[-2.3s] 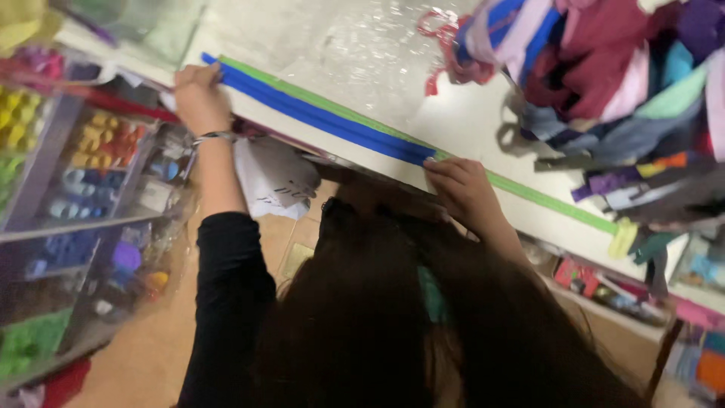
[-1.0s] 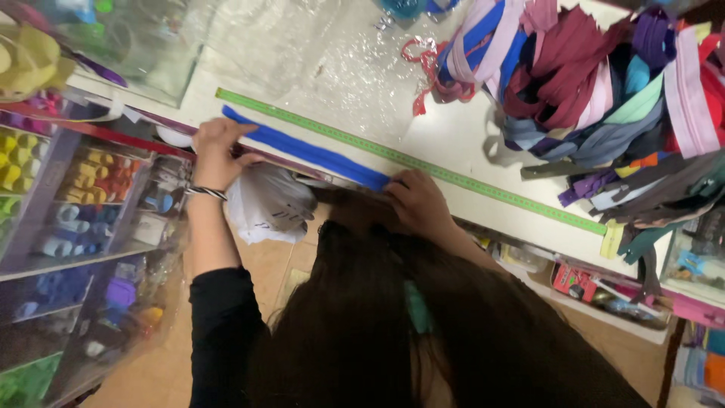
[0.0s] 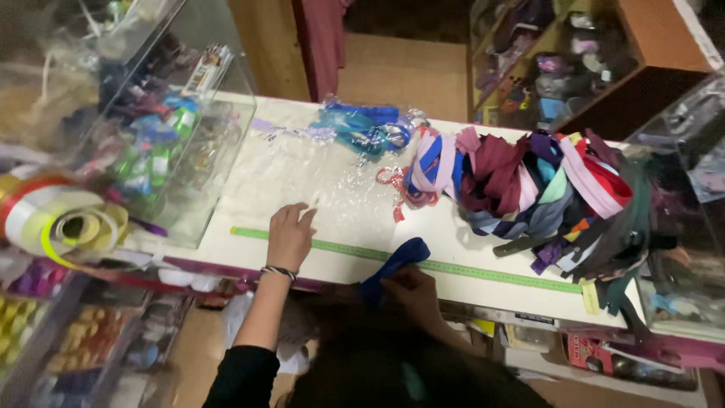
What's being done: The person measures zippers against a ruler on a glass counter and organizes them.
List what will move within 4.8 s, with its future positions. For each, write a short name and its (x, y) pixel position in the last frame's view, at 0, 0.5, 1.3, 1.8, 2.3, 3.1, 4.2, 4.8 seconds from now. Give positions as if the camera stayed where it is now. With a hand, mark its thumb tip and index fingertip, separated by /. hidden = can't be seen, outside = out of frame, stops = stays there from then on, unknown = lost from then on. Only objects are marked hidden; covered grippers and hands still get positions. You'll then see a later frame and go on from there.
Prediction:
blue zipper: (394, 265) (335, 259) (359, 125) (361, 126) (361, 126) hidden hidden hidden
blue zipper: (433, 162) (433, 162) (433, 162) (433, 162) (433, 162) (435, 158) (368, 264) (328, 264)
clear plastic bag of zippers: (317, 176) (309, 169) (284, 164) (308, 167) (321, 182) stops
left hand: (314, 229)/(316, 212) (314, 206)/(311, 206) (300, 200)/(302, 205) (308, 214)/(304, 216) (370, 203)/(380, 203) (433, 179)/(436, 165) (324, 260)/(333, 244) (284, 255)/(282, 251)
right hand: (383, 276)/(393, 273) (325, 286)/(334, 280) (329, 141)/(351, 129) (319, 259)/(309, 250) (422, 207)/(430, 186) (445, 185)/(445, 179) (368, 260)/(362, 257) (368, 282)/(358, 268)

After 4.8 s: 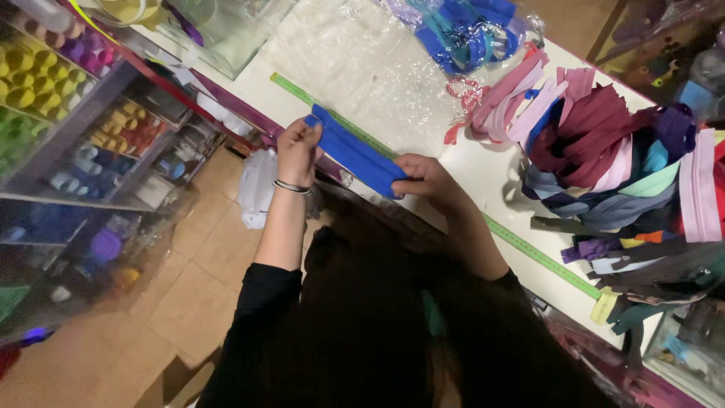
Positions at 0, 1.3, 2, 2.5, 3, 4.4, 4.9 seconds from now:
blue zipper: (357, 156) (438, 194) (436, 188) (435, 186) (347, 131) (340, 137) (350, 146)
left hand: (317, 128)/(317, 123) (355, 142)/(358, 136) (364, 151)/(360, 148) (351, 142)/(345, 139) (260, 83)/(258, 87) (341, 141)/(340, 142) (266, 97)/(265, 100)
right hand: (389, 189)/(385, 172) (370, 150)/(372, 158) (361, 163)/(366, 160) (368, 164)/(373, 179) (432, 183)/(434, 193) (416, 185)/(413, 183) (443, 199)/(437, 196)

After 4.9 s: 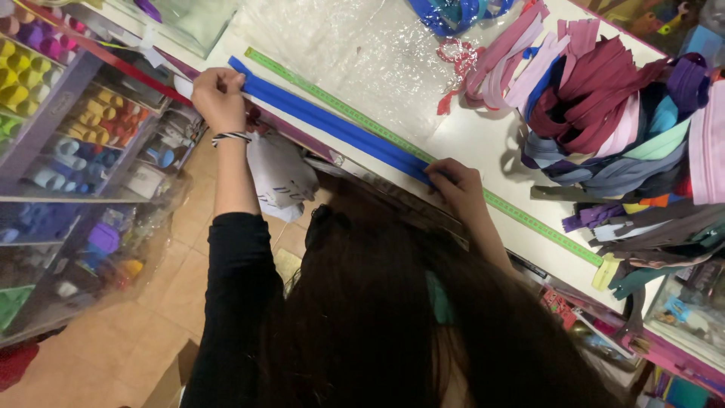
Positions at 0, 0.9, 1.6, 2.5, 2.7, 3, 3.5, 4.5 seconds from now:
blue zipper: (333, 125) (334, 119) (342, 115) (340, 108) (340, 107) (338, 104) (349, 157) (365, 151)
left hand: (238, 77)/(236, 81) (246, 72)/(250, 61) (239, 62)/(244, 59) (260, 61)/(256, 56) (256, 61)/(253, 59) (286, 97)/(271, 75) (312, 127)/(320, 122) (333, 77)/(339, 41)
right hand: (433, 176)/(427, 174) (431, 181)/(430, 169) (439, 179)/(439, 175) (440, 175)/(442, 174) (440, 177)/(440, 173) (430, 178)/(435, 169) (414, 187)/(413, 181) (355, 155)/(350, 157)

